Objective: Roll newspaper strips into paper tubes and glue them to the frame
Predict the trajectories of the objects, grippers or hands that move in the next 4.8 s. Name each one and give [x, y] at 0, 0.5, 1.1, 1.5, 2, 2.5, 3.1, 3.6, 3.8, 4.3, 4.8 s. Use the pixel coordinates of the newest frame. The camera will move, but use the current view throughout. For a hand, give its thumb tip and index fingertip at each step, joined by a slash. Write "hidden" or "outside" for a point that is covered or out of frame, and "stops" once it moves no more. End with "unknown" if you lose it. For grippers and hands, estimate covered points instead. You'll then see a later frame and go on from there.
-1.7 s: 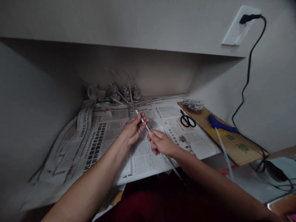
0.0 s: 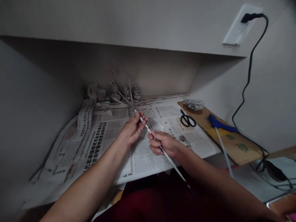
rolled newspaper tube: [160, 146] [156, 141] [161, 144] [159, 144] [158, 141] [159, 140] [158, 138] [161, 145] stops
left hand: [139, 112]/[142, 114] [135, 112]/[138, 113] [135, 112]/[139, 114] [139, 113]/[143, 114] [141, 114]/[144, 114] [144, 116]/[146, 114] [146, 117]/[148, 117] [149, 119]/[149, 117] stops
right hand: [150, 129]/[150, 139] [159, 140]/[155, 149] [162, 147]/[159, 151] [149, 128]/[148, 136] [150, 130]/[150, 136] [149, 132]/[153, 137] [149, 128]/[151, 134] [150, 125]/[150, 133] [151, 125]/[150, 134] [151, 125]/[152, 134] [146, 121]/[149, 119]

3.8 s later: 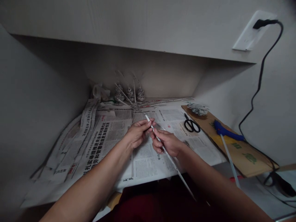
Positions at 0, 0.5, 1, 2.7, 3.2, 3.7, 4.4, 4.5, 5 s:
rolled newspaper tube: [166, 152] [167, 151] [166, 150] [169, 158] [169, 157] [171, 158] [183, 162] [182, 161] [181, 160]
blue hot glue gun: [223, 130] [223, 130] [223, 130] [223, 126] [226, 118] [185, 134] [192, 139] [189, 140] [186, 140]
left hand: [153, 123]/[154, 120] [152, 124]/[153, 119] [152, 123]/[153, 121] [153, 126]/[153, 124] [154, 126]/[153, 124] [159, 128]/[159, 127] [171, 132]/[170, 129] stops
right hand: [155, 128]/[153, 138] [155, 129]/[155, 137] [150, 124]/[153, 122] [230, 132]/[229, 126] [220, 126]/[215, 128] [186, 145]/[181, 142] [192, 149]/[190, 145] [189, 148]/[188, 145] [186, 149]/[185, 146]

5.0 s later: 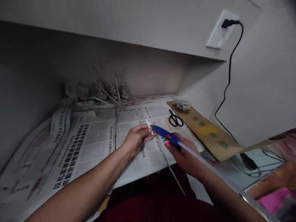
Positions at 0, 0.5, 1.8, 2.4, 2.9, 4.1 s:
blue hot glue gun: [166, 136] [167, 135] [168, 136] [169, 136] [172, 134] [205, 120]
right hand: [168, 144]/[167, 141] [168, 143]/[169, 143] [170, 144]/[173, 146] [170, 144]/[174, 146] [174, 142]/[174, 140] [186, 127]/[184, 127]

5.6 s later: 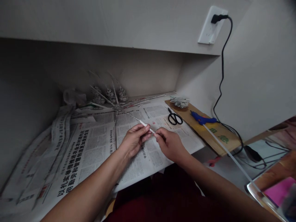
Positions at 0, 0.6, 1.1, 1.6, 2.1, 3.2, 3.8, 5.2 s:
rolled newspaper tube: [164, 145] [169, 156] [166, 161] [160, 171] [156, 174] [148, 157] [173, 112] hidden
left hand: [149, 127]/[147, 127] [153, 130]/[154, 128] [143, 135]/[142, 135] [136, 147]/[135, 142] [133, 149]/[132, 146] [119, 137]/[111, 136] [104, 122]/[102, 125] [118, 127]/[120, 126]
right hand: [155, 135]/[156, 139] [157, 135]/[157, 141] [148, 145]/[149, 152] [142, 156]/[143, 164] [140, 158]/[141, 171] [155, 163]/[155, 169] [176, 125]/[175, 131] [145, 111]/[144, 113]

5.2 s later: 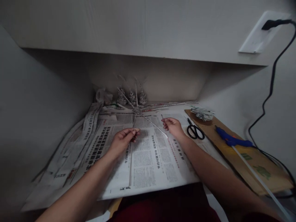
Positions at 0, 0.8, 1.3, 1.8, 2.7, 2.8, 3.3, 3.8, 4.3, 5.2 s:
bunch of newspaper strips: [87, 128] [87, 128] [87, 128] [87, 128] [87, 128] [87, 128] [87, 128] [88, 128] [89, 125] [90, 122]
left hand: [138, 131]/[139, 129] [140, 138]/[143, 132] [140, 139]/[144, 134] [138, 138]/[142, 133] [134, 131]/[134, 136] [126, 124]/[126, 136] [119, 190]/[121, 209] [87, 139]/[86, 133] [90, 133]/[87, 131] [90, 129]/[86, 128]
right hand: [164, 118]/[162, 120] [146, 133]/[146, 132] [147, 133]/[147, 135] [145, 133]/[146, 136] outside outside outside [137, 164]/[141, 171] [136, 169]/[141, 176] [136, 170]/[142, 176]

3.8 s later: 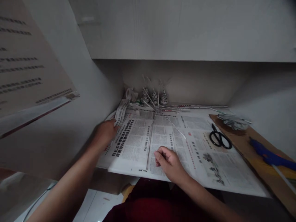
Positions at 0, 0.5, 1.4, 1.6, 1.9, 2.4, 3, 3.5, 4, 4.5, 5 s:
bunch of newspaper strips: [118, 118] [119, 117] [120, 114] [121, 113] [120, 114] [120, 115] [121, 115] [123, 115] [123, 115] [124, 111] [125, 107]
left hand: [118, 126]/[117, 122] [120, 123]/[118, 121] [120, 119]/[117, 118] [120, 119]/[118, 116] [117, 116]/[117, 116] [116, 112]/[116, 111] [122, 110]/[122, 106] [124, 110]/[124, 109] [124, 108]/[125, 108] [124, 110]/[124, 106] [127, 112]/[127, 111]

